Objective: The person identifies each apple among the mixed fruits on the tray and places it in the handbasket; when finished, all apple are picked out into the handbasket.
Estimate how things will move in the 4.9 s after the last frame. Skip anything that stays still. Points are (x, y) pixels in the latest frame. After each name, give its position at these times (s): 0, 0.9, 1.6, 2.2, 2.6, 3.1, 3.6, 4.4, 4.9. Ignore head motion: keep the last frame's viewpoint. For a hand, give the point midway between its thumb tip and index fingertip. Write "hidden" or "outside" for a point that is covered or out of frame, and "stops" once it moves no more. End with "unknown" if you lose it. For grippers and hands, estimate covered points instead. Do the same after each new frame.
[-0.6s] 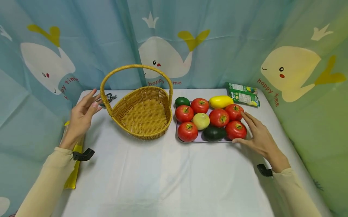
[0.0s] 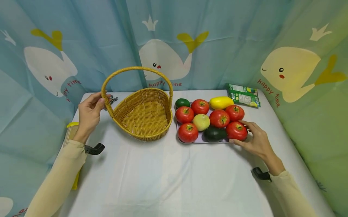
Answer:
red apple: (237, 131) (242, 131) (222, 121) (199, 116) (186, 116) (169, 116) (160, 110) (148, 103) (141, 101)
right hand: (242, 132) (248, 130) (227, 121) (203, 114) (191, 114) (174, 114) (164, 108) (152, 101) (145, 99)

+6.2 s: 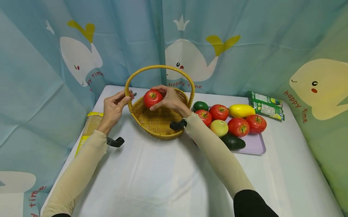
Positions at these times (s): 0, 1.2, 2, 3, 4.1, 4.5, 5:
red apple: (153, 99) (154, 103) (153, 106) stops
right hand: (157, 99) (159, 104) (159, 105) (158, 105) (181, 108) (198, 118) (211, 134)

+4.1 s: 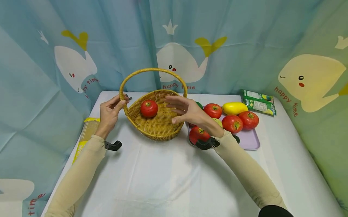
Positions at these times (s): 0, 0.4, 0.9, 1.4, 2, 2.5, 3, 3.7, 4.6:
red apple: (198, 136) (198, 136) (198, 136) (198, 136) (198, 136) (199, 136) (198, 136) (198, 135) (186, 127)
right hand: (175, 108) (191, 116) (205, 131) (206, 137) (203, 138) (202, 137) (201, 137) (201, 136) (190, 126)

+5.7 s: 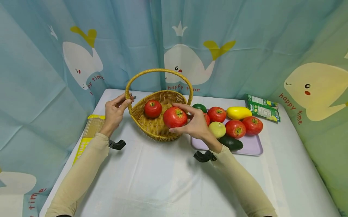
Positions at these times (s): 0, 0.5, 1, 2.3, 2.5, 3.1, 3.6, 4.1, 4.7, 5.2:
red apple: (175, 118) (170, 112) (168, 109) (168, 102) (168, 102) (168, 103) (169, 104) stops
right hand: (178, 116) (172, 110) (170, 107) (172, 101) (172, 101) (173, 103) stops

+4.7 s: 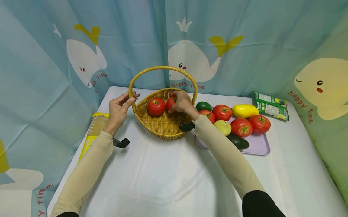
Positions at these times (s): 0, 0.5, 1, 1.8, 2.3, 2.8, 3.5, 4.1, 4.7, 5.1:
right hand: (176, 103) (177, 102) (174, 103) (200, 112) (223, 114) (250, 115) (275, 123) (272, 124) (270, 123) (268, 123)

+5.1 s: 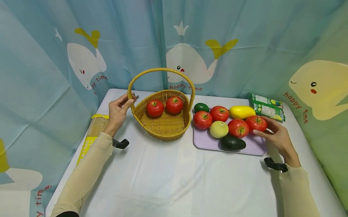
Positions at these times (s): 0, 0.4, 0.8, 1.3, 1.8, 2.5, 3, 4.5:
red apple: (257, 125) (256, 125) (259, 123) (263, 122) (266, 117) (248, 111) (229, 112) (191, 118)
right hand: (264, 123) (263, 122) (268, 120) (275, 119) (276, 115) (260, 108) (238, 109) (199, 117)

